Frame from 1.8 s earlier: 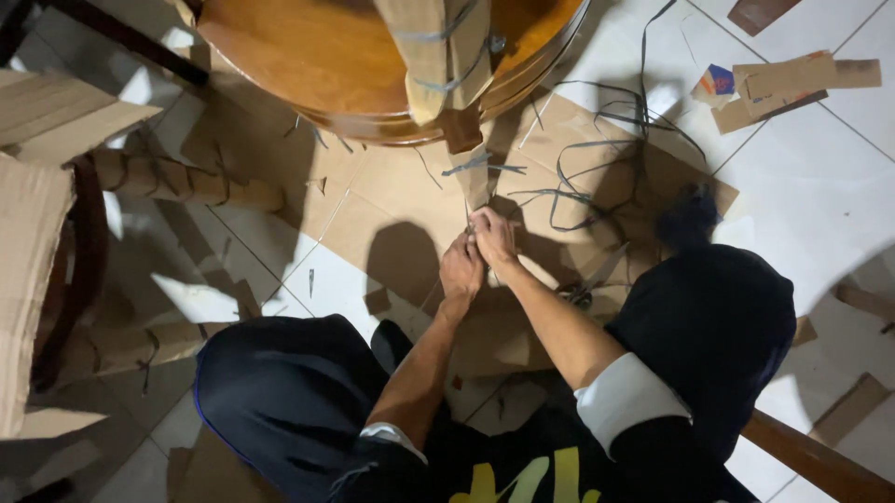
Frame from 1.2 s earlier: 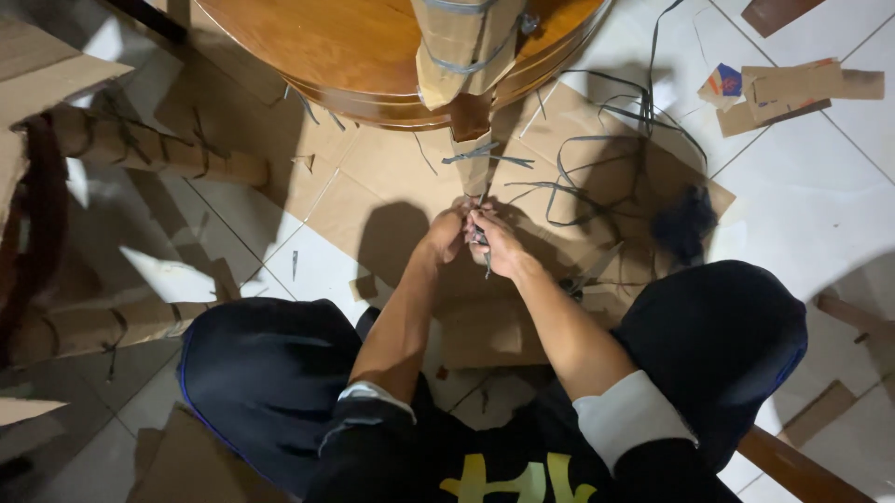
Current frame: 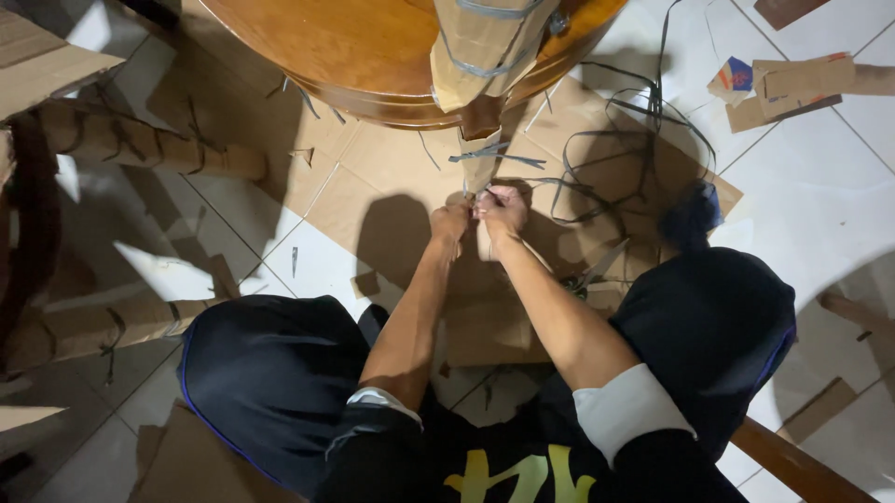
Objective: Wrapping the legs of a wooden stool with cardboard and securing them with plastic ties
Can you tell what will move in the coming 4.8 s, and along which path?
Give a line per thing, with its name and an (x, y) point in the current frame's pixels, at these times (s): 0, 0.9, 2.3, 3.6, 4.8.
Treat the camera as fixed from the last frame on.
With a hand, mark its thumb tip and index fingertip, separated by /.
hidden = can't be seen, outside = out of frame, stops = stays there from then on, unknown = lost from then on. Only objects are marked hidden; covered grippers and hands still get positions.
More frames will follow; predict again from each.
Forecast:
left hand: (467, 207)/(469, 215) (460, 206)/(466, 203) (470, 210)/(470, 209) (460, 202)/(455, 192) (463, 195)/(460, 195)
right hand: (483, 193)/(491, 188) (470, 199)/(470, 199) (486, 190)/(487, 190) (490, 196)/(500, 180) (466, 212)/(463, 219)

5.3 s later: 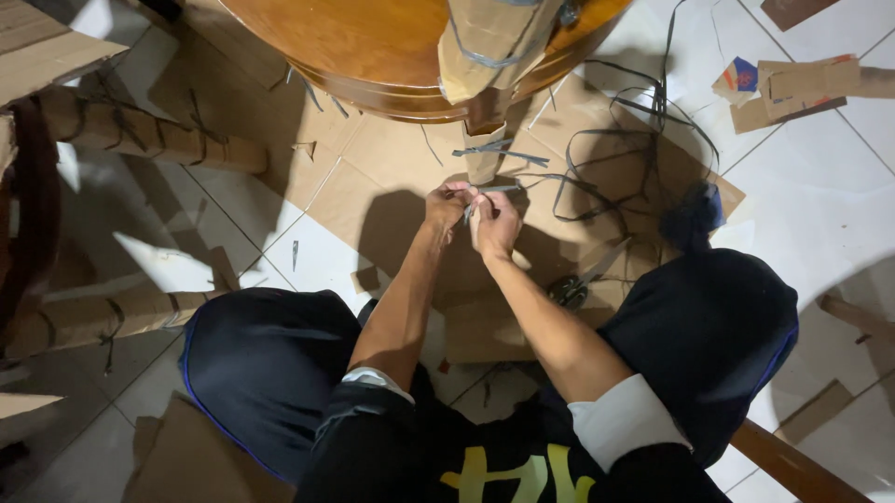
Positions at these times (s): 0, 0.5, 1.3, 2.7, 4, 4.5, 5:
short grey plastic tie: (478, 193) (473, 184) (474, 184) (485, 181) (470, 170) stops
long tangled grey plastic string: (626, 147) (626, 147) (626, 147) (626, 147) (626, 147) (626, 147) (579, 171)
rectangular cardboard piece: (503, 331) (503, 331) (503, 331) (503, 331) (495, 271) (500, 294) (505, 311)
left hand: (469, 193)/(465, 186) (470, 194)/(467, 187) (467, 194)/(468, 188) (454, 198)/(442, 196) (425, 241)/(426, 240) (432, 277)/(425, 270) (422, 293)/(414, 286)
right hand: (480, 196)/(481, 193) (477, 190)/(476, 188) (474, 196)/(475, 193) (510, 195)/(510, 192) (520, 234)/(525, 223) (504, 237)/(503, 229) (511, 218)/(513, 214)

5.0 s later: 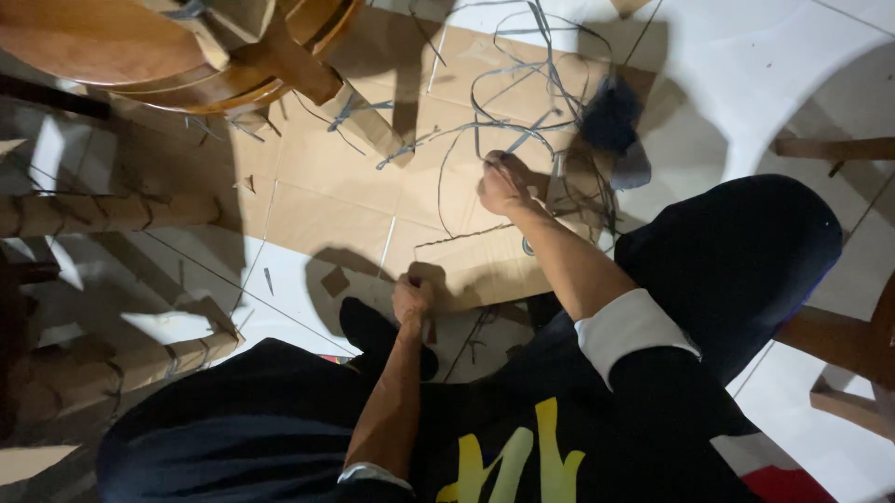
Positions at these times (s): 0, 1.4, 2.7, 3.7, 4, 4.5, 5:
long tangled grey plastic string: (510, 112) (496, 120) (365, 184) (327, 198) (301, 210) (285, 219) (291, 230)
scissors with black and teal handles: (543, 231) (543, 231) (525, 205) (475, 210) (442, 223) (408, 237) (442, 207)
left hand: (422, 280)/(416, 276) (239, 249)/(263, 250) (141, 172)/(181, 169) (112, 206)/(155, 213) (127, 214)/(168, 224) (136, 214)/(206, 205) (127, 213)/(187, 204)
right hand: (480, 182)/(482, 179) (416, 247)/(410, 237) (547, 218)/(555, 197) (516, 245)/(519, 179) (484, 258)/(495, 199) (457, 253)/(447, 201) (471, 247)/(509, 184)

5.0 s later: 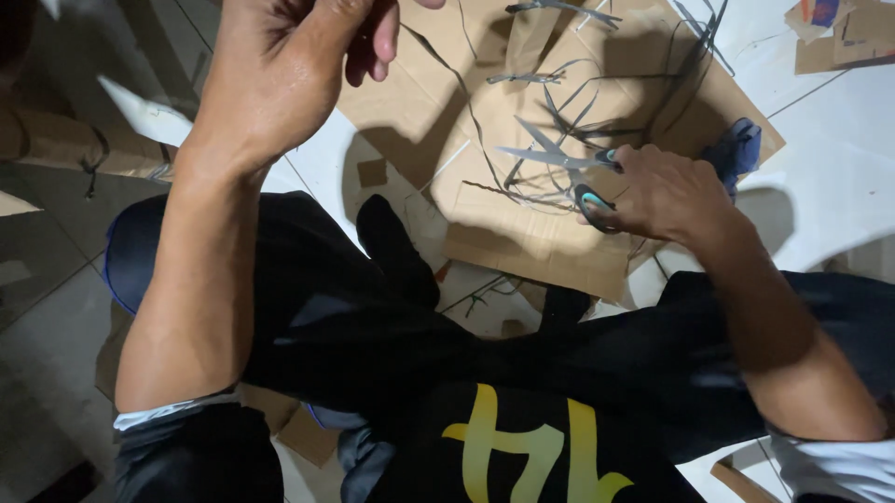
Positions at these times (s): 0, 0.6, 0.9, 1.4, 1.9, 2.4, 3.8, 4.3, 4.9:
short grey plastic tie: hidden hidden hidden (435, 40) (434, 69) (504, 105) (492, 61) (500, 99) (506, 98)
long tangled grey plastic string: (566, 119) (563, 118) (563, 115) (632, 103) stops
scissors with black and teal handles: (571, 166) (549, 180) (519, 174) (588, 146) (686, 153) (694, 183) stops
left hand: outside/(424, 5) outside/(449, 11) outside/(468, 16) outside/(446, 15) outside/(424, 29) (472, 72)/(495, 80) (497, 55)/(497, 55) (498, 118)/(504, 131) (494, 97)/(503, 101)
right hand: (578, 222)/(629, 176) (570, 228)/(598, 183) (548, 223)/(571, 168) (597, 176)/(625, 183) (652, 169)/(667, 181) (535, 108)/(524, 115) (508, 83)/(526, 72) (518, 91)/(509, 84) (521, 92)/(503, 95)

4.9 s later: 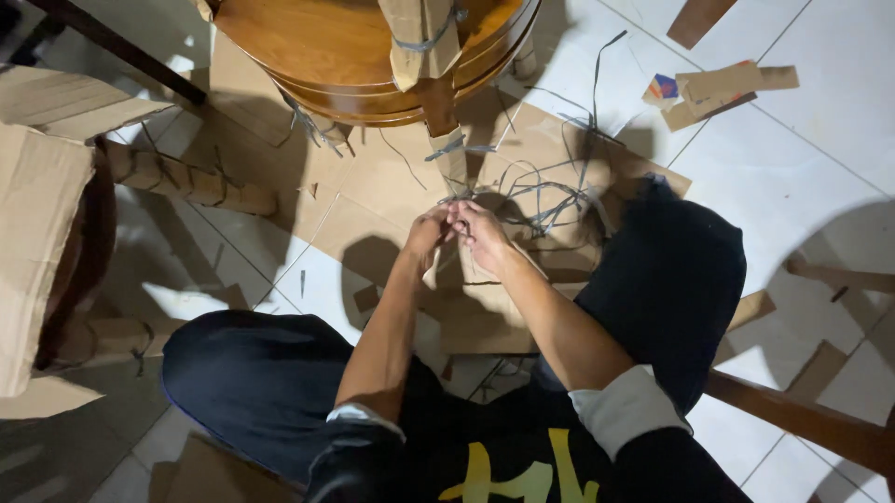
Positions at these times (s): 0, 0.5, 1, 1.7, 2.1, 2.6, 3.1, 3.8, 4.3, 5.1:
short grey plastic tie: (454, 207) (463, 198) (460, 196) (455, 198) (469, 179) (451, 166) (477, 207) (473, 184) (479, 178) (497, 190)
left hand: (446, 208)/(454, 209) (437, 197)/(437, 201) (405, 153)/(420, 147) (426, 183)/(423, 187) (463, 182)/(463, 184) (408, 187)/(409, 186) (465, 215)/(473, 211) (466, 186)/(472, 185) (471, 182)/(475, 186) (491, 184)/(496, 190)
right hand: (462, 200)/(450, 206) (500, 197)/(493, 201) (503, 179)/(499, 175) (493, 176)/(488, 179) (491, 174)/(490, 173) (506, 158)/(507, 151) (505, 184)/(500, 181) (486, 176)/(478, 179) (484, 173)/(487, 173) (486, 168)/(488, 175)

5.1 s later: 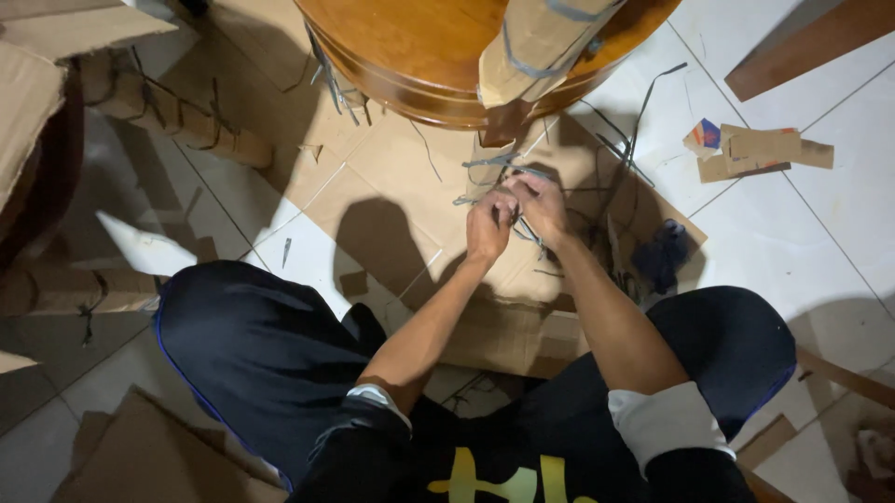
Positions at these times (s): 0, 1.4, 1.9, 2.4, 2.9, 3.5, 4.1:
short grey plastic tie: (512, 205) (490, 207) (486, 204) (501, 209) (500, 194) (496, 193) (499, 202)
left hand: (508, 199)/(511, 206) (466, 196)/(469, 191) (486, 196)/(498, 194) (496, 197)/(503, 194) (499, 193)/(499, 185) (502, 198)/(501, 192) (493, 206)/(494, 205)
right hand: (506, 179)/(505, 186) (514, 215)/(504, 211) (486, 220)/(476, 215) (498, 215)/(504, 213) (506, 190)/(503, 189) (488, 178)/(508, 187) (492, 190)/(495, 189)

